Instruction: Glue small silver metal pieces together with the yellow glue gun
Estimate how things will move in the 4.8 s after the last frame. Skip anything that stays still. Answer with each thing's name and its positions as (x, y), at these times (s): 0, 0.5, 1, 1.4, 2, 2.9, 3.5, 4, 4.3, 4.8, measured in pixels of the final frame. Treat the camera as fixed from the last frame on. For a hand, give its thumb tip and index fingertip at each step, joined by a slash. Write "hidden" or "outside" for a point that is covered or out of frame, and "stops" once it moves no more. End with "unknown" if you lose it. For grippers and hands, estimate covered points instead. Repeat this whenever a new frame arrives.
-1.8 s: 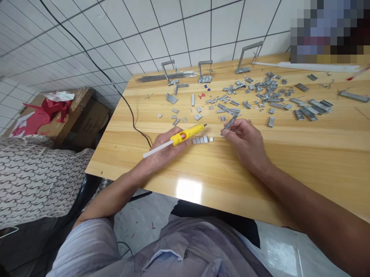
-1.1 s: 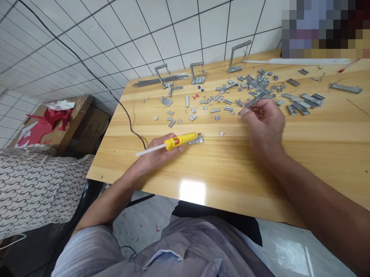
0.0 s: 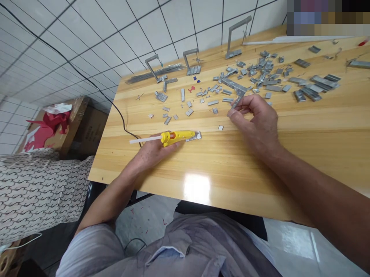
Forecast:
L-shaped silver metal piece: (236, 102) (235, 103) (234, 105) (233, 104) (233, 105) (232, 106) stops
right hand: (230, 111)/(234, 110) (229, 112)/(232, 111) (228, 113)/(231, 112) (226, 114)/(230, 113) stops

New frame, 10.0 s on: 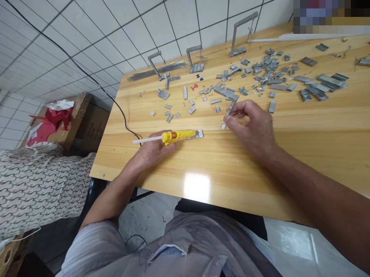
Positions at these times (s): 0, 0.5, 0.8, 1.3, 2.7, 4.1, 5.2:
yellow glue gun: (176, 136) (177, 138) (177, 138) (175, 135) (162, 119) (162, 124) (142, 119)
L-shaped silver metal piece: (232, 107) (232, 107) (232, 107) (231, 108) (221, 122) (219, 117) (214, 119)
left hand: (176, 143)/(176, 141) (177, 145)/(177, 142) (176, 144)/(176, 143) (177, 141)/(176, 140) (155, 127)/(155, 119) (148, 131)/(153, 126) (142, 125)/(143, 123)
right hand: (227, 117)/(230, 116) (226, 117)/(229, 116) (226, 118)/(229, 116) (226, 118)/(228, 117) (213, 133)/(213, 127) (212, 129)/(216, 126) (208, 132)/(210, 128)

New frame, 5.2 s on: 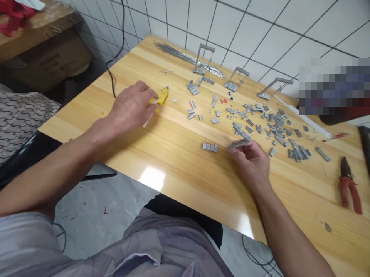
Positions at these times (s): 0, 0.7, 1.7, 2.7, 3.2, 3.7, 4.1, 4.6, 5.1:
L-shaped silver metal piece: (240, 142) (230, 143) (229, 144) (230, 145) (229, 145) (220, 141) (215, 137) stops
left hand: (164, 106)/(162, 103) (213, 150)/(213, 145) stops
right hand: (229, 149)/(232, 146) (221, 148)/(224, 146) (220, 149)/(223, 146) (220, 150)/(224, 146) (220, 150)/(223, 146) (219, 149)/(218, 145) (217, 147)/(215, 144) stops

